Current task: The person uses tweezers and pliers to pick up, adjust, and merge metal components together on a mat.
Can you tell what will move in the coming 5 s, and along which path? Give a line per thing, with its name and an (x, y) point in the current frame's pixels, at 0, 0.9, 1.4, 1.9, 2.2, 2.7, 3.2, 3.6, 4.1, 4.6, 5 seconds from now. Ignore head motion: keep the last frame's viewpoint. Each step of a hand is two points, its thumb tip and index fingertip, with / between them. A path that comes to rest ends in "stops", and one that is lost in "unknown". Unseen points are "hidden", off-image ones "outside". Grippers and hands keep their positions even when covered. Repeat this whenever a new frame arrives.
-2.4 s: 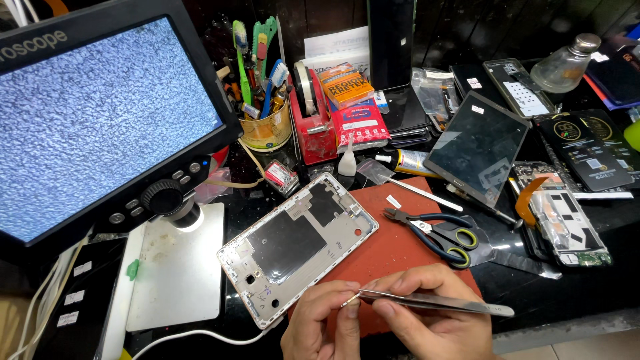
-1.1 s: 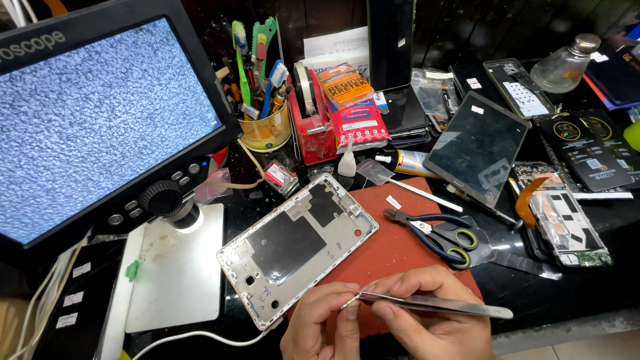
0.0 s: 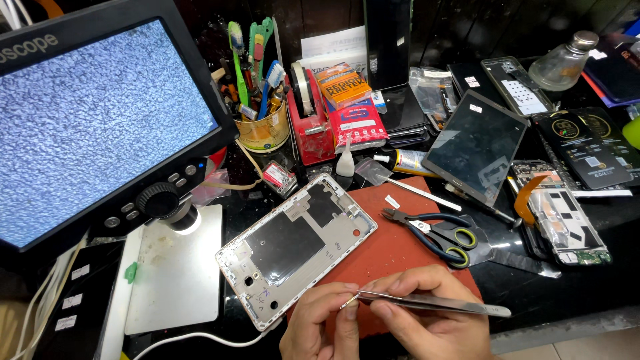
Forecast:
silver metal tweezers: (434, 303) (439, 293) (444, 297) (444, 300) (445, 301) (445, 300) (445, 301) (446, 301) (447, 300) (492, 312) (496, 337)
small thin metal strip component: (349, 301) (354, 302) (359, 305) (359, 306) (359, 306) (359, 307) (359, 308) (360, 307) (360, 306) (354, 294) (371, 287)
left hand: (350, 300)/(354, 297) (353, 300)/(356, 301) (359, 302)/(364, 302) (360, 303)/(365, 303) (360, 304)/(363, 305) (361, 303)/(364, 304) (361, 305)/(366, 305) (362, 304)/(367, 304) (362, 304)/(367, 304) (354, 294)/(360, 297) (369, 290)/(372, 291)
right hand: (379, 307)/(396, 295) (394, 304)/(400, 292) (393, 312)/(402, 295) (392, 315)/(400, 298) (392, 314)/(400, 299) (393, 314)/(401, 300) (393, 316)/(401, 299) (394, 315)/(402, 299) (396, 314)/(404, 298) (452, 304)/(449, 295) (458, 340)/(456, 329)

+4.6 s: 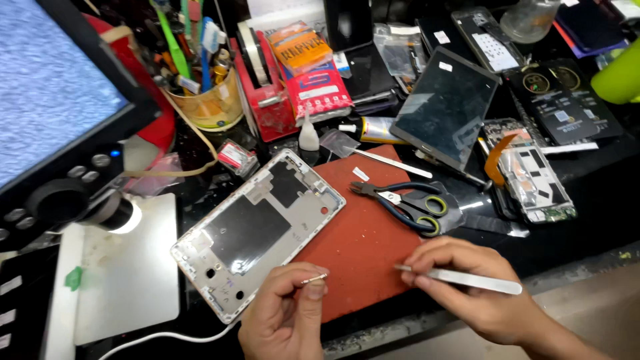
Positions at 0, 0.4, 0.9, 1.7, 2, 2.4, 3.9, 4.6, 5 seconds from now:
silver metal tweezers: (458, 278) (462, 303) (500, 262) (406, 203) (407, 212) (408, 215) (394, 231) (396, 227) (402, 206)
small thin metal strip component: (313, 278) (331, 269) (314, 224) (312, 207) (311, 211) (311, 212) (313, 217) (314, 214) (314, 205)
left hand: (313, 279)/(320, 280) (328, 271)/(333, 272) (315, 230)/(320, 221) (314, 202)/(320, 207) (311, 203)/(318, 208) (312, 206)/(320, 210) (313, 208)/(325, 216) (317, 206)/(330, 216) (311, 206)/(321, 205)
right hand: (419, 274)/(416, 265) (425, 310)/(423, 299) (451, 272)/(447, 270) (332, 202)/(327, 201) (329, 210)/(325, 205) (329, 212)/(324, 209) (334, 219)/(330, 217) (334, 220)/(331, 212) (329, 207)/(324, 200)

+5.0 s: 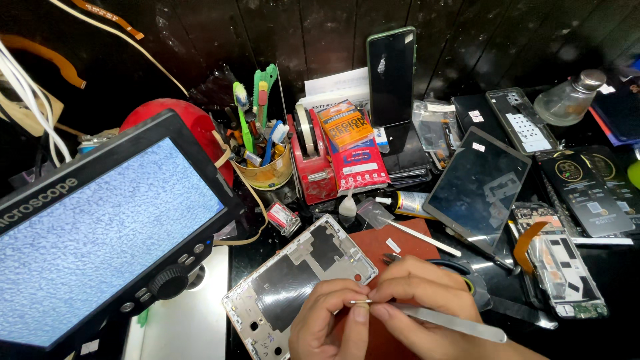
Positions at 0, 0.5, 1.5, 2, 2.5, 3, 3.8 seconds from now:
silver metal tweezers: (438, 318) (436, 299) (432, 303) (430, 305) (438, 286) (438, 287) (444, 301)
small thin metal strip component: (361, 301) (365, 296) (366, 301) (362, 300) (348, 288) (359, 301) (363, 310)
left hand: (359, 301)/(366, 300) (361, 299)/(365, 295) (364, 304)/(364, 301) (358, 301)/(363, 299) (347, 292)/(354, 293) (358, 299)/(363, 299) (362, 305)/(365, 305)
right hand: (375, 307)/(370, 299) (377, 295)/(376, 297) (373, 297)/(372, 297) (372, 301)/(373, 300) (391, 290)/(394, 291) (393, 299)/(397, 279) (395, 312)/(412, 298)

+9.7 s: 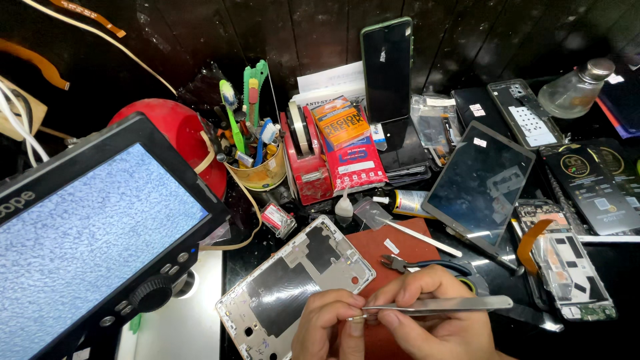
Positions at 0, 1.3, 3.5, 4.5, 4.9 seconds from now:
silver metal tweezers: (437, 305) (438, 309) (456, 264) outside outside
small thin metal strip component: (357, 318) (356, 318) hidden outside outside
left hand: (356, 312)/(360, 312) (356, 313)/(359, 313) outside outside outside
right hand: (388, 319)/(406, 305) (388, 320)/(404, 309) (413, 261)/(423, 251) outside outside

